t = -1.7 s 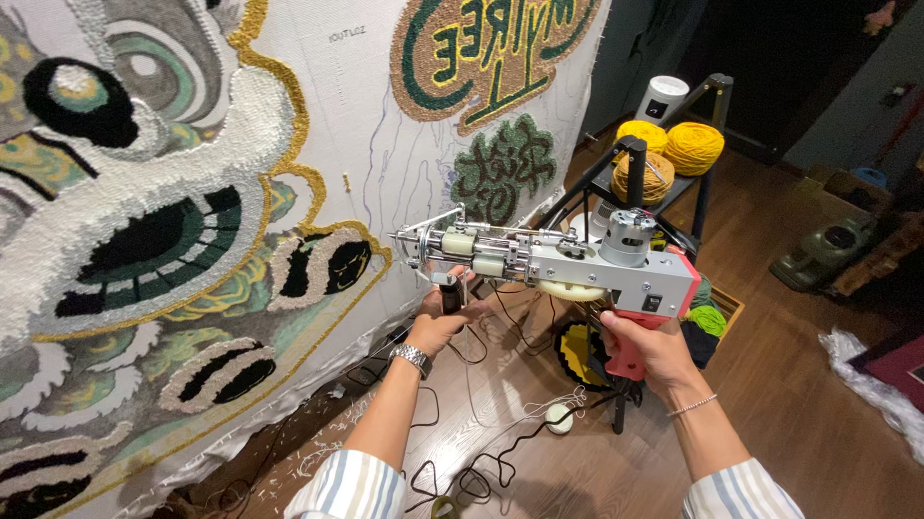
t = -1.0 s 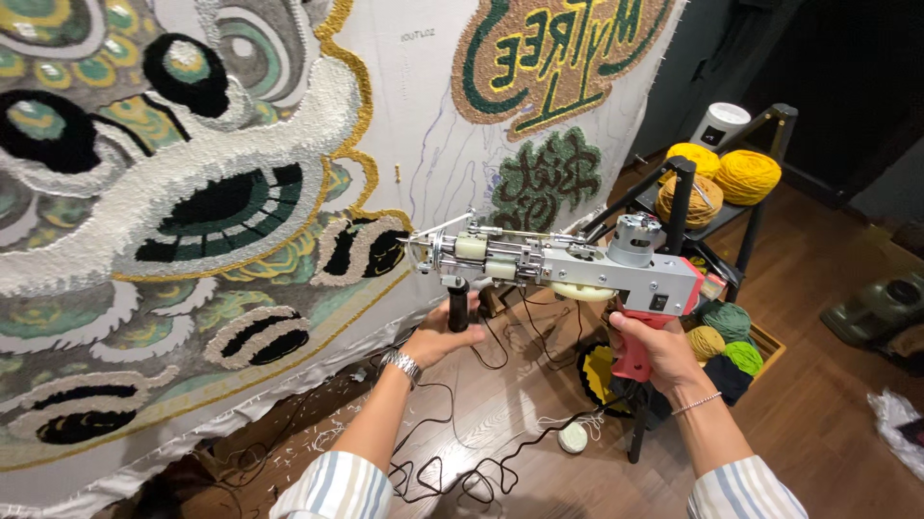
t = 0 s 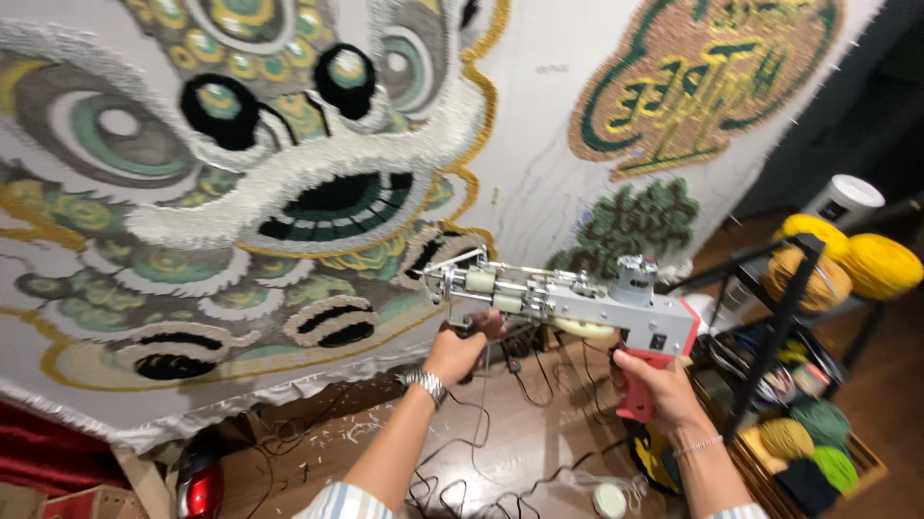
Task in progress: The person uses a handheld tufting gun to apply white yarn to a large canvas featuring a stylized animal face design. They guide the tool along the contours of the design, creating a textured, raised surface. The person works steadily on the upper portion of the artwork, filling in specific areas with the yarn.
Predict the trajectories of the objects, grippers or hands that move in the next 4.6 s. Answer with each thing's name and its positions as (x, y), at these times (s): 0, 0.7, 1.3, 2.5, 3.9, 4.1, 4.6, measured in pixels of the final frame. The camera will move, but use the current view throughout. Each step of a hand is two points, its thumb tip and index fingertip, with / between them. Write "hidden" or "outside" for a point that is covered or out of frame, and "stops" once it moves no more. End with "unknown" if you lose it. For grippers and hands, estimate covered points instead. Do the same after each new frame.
silver tufting gun with red handle: (585, 307) (488, 297) (484, 330) (341, 385) (408, 297) (391, 242) (298, 216)
white yarn strand: (475, 421) (366, 421) (341, 407) (162, 449) (417, 347) (460, 406) (475, 117)
left hand: (486, 330)/(498, 322) (391, 347)/(403, 348) (388, 370)/(402, 355) (290, 365)/(298, 367) (347, 237)/(343, 237) (318, 220)/(318, 220) (233, 202)/(235, 206)
right hand: (620, 357)/(624, 355) (531, 343)/(538, 337) (515, 385)/(523, 371) (334, 460)/(350, 469) (427, 402)/(433, 420) (519, 454)/(520, 476) (635, 32)/(621, 47)

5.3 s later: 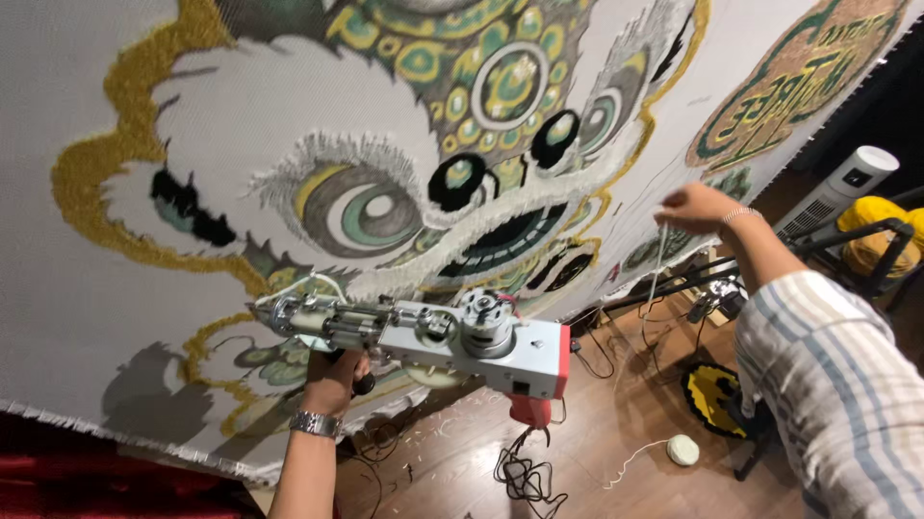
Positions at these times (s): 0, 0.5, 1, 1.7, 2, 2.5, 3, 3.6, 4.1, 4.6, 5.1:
silver tufting gun with red handle: (430, 342) (420, 328) (415, 384) (483, 338) (481, 334) (480, 346) (496, 359) (501, 347) (504, 345) (507, 355) (514, 364)
white yarn strand: (658, 267) (401, 383) (334, 483) (388, 427) (388, 416) (379, 422) (392, 429) (390, 429) (399, 429) (387, 448) (393, 456)
left hand: (359, 341)/(357, 354) (344, 342)/(344, 341) (346, 395)/(354, 398) (400, 344)/(403, 346) (403, 344)/(402, 350) (401, 349)/(401, 355) (416, 364)/(410, 366) (420, 351)/(422, 346) (423, 345)/(423, 350) (421, 358)/(414, 359) (430, 360)/(429, 369)
right hand: (653, 217)/(659, 212) (547, 392)/(525, 346) (465, 435)/(471, 425) (538, 381)/(530, 380) (532, 380)/(528, 374) (519, 400)/(509, 391) (530, 412)/(520, 408) (544, 398)/(528, 391) (547, 394)/(531, 387) (545, 412)/(524, 404) (545, 425)/(528, 417)

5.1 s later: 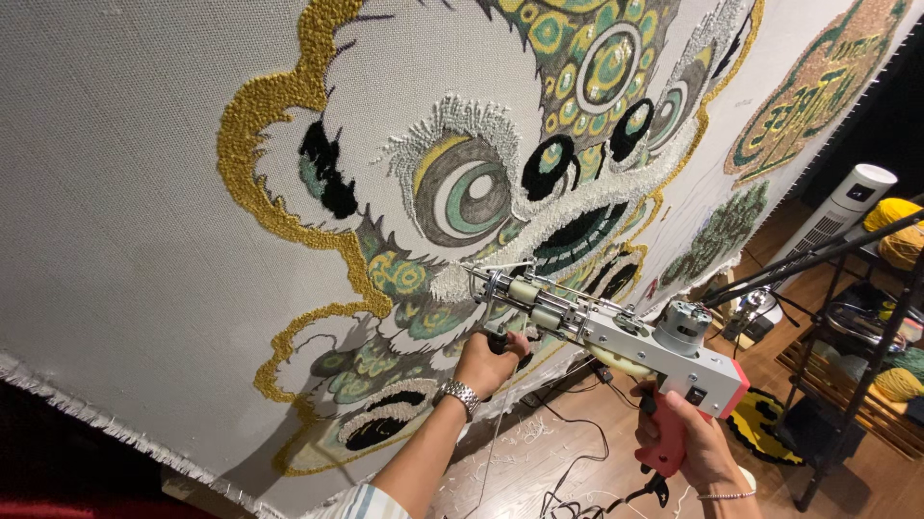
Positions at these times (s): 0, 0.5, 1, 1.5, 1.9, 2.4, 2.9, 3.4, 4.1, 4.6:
silver tufting gun with red handle: (618, 340) (617, 350) (621, 343) (615, 331) (620, 330) (623, 338) (622, 323) (620, 323) (610, 325) (594, 320)
white yarn strand: (491, 447) (500, 436) (510, 423) (508, 422) (509, 419) (514, 418) (519, 412) (511, 412) (511, 415) (499, 406)
left hand: (522, 345)/(519, 355) (534, 334)/(524, 342) (533, 332)/(525, 329) (531, 322)/(518, 329) (536, 325)/(520, 335) (545, 316)/(534, 324) (540, 313)/(530, 323) (538, 310)/(531, 316) (533, 315)/(522, 321) (516, 316)/(513, 324)
right hand: (668, 393)/(639, 392) (644, 417)/(629, 403) (645, 410)/(635, 401) (640, 397)/(640, 398) (650, 396)/(633, 387) (655, 408)/(646, 395) (651, 388)/(641, 380) (648, 391)/(635, 381) (636, 394)/(634, 391) (632, 385)/(631, 387)

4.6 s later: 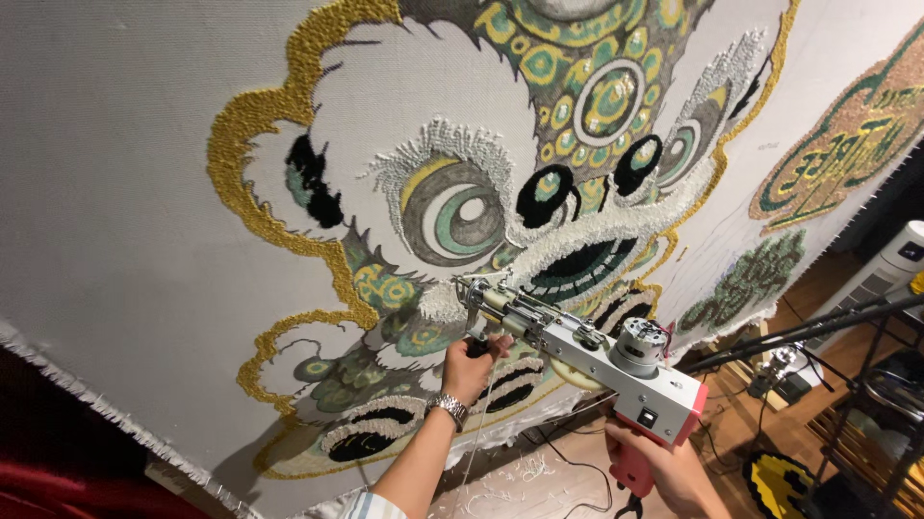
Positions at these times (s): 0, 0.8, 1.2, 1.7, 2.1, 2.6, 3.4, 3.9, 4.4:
silver tufting gun with red handle: (585, 355) (557, 347) (551, 347) (565, 334) (578, 342) (584, 345) (572, 343) (613, 320) (623, 286)
white yarn strand: (479, 432) (457, 417) (449, 417) (449, 400) (458, 397) (466, 406) (418, 439) (478, 400) (503, 379)
left hand: (507, 342)/(504, 350) (466, 345)/(467, 356) (455, 344)/(459, 352) (461, 328)/(466, 334) (474, 335)/(473, 336) (480, 338)/(477, 357) (454, 342)/(452, 351) (499, 310)/(500, 317) (514, 284)/(512, 295)
right hand: (616, 428)/(617, 431) (607, 398)/(606, 370) (587, 390)/(586, 357) (614, 394)/(613, 363) (626, 404)/(631, 372) (636, 404)/(625, 369) (631, 399)/(600, 399) (682, 379)/(652, 373) (695, 340)/(651, 351)

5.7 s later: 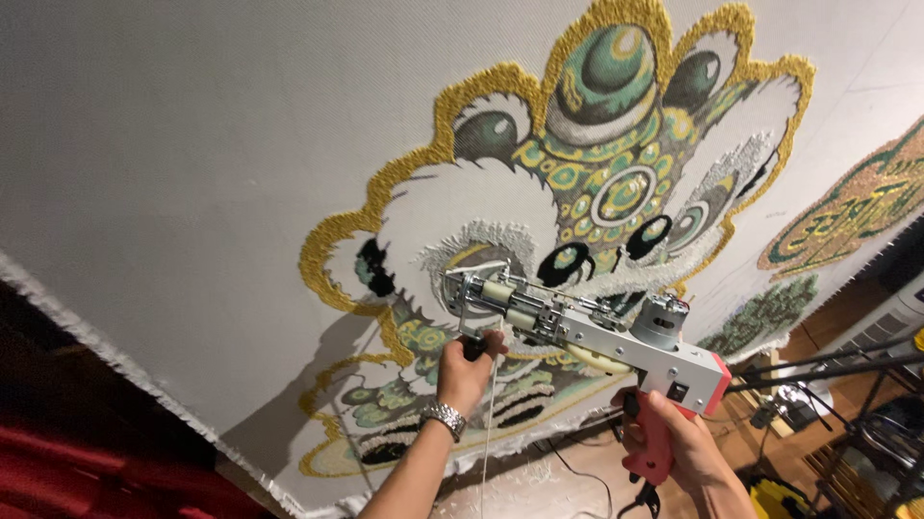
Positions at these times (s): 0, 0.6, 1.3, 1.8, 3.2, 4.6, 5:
silver tufting gun with red handle: (603, 342) (569, 353) (555, 350) (549, 358) (543, 361) (518, 338) (497, 336)
white yarn strand: (488, 425) (457, 443) (444, 442) (444, 448) (437, 448) (436, 428) (436, 426)
left hand: (502, 334)/(501, 347) (477, 355)/(470, 362) (464, 342)/(455, 347) (463, 346)/(454, 350) (450, 347)/(445, 349) (441, 327)/(436, 326) (437, 320)/(437, 322)
right hand: (656, 394)/(625, 399) (611, 430)/(591, 418) (586, 434)/(568, 420) (581, 444)/(564, 423) (570, 447)/(554, 426) (533, 426)/(522, 407) (509, 425)/(506, 408)

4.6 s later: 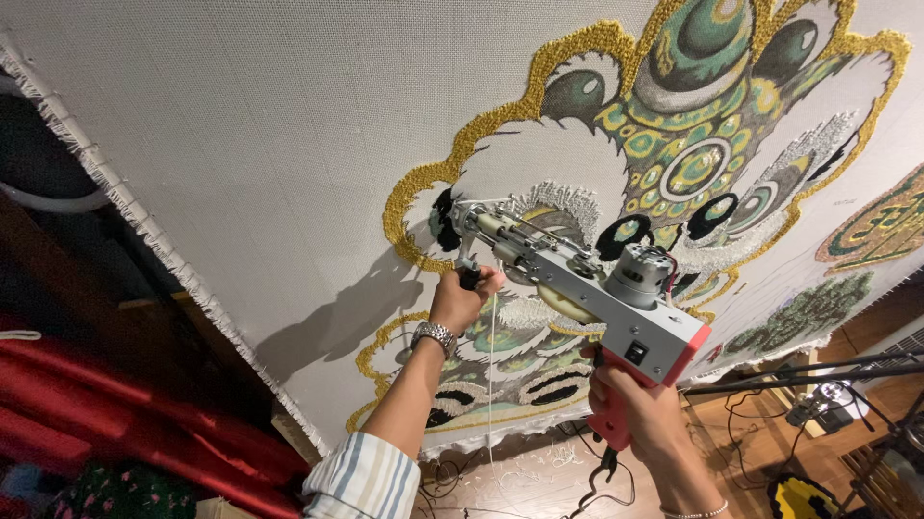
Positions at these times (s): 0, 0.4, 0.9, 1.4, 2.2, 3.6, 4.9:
silver tufting gun with red handle: (583, 291) (563, 288) (597, 300) (618, 306) (606, 302) (542, 290) (552, 293)
white yarn strand: (491, 375) (492, 372) (490, 376) (497, 399) (493, 397) (488, 365) (494, 365)
left hand: (502, 279)/(494, 279) (499, 271)/(497, 275) (507, 285)/(495, 290) (508, 303)/(500, 309) (505, 304)/(501, 303) (476, 251)/(465, 279) (478, 252)/(468, 281)
right hand: (601, 370)/(587, 354) (576, 368)/(573, 354) (619, 376)/(601, 358) (647, 390)/(622, 367) (631, 382)/(608, 364) (555, 362)/(549, 346) (575, 345)/(568, 353)

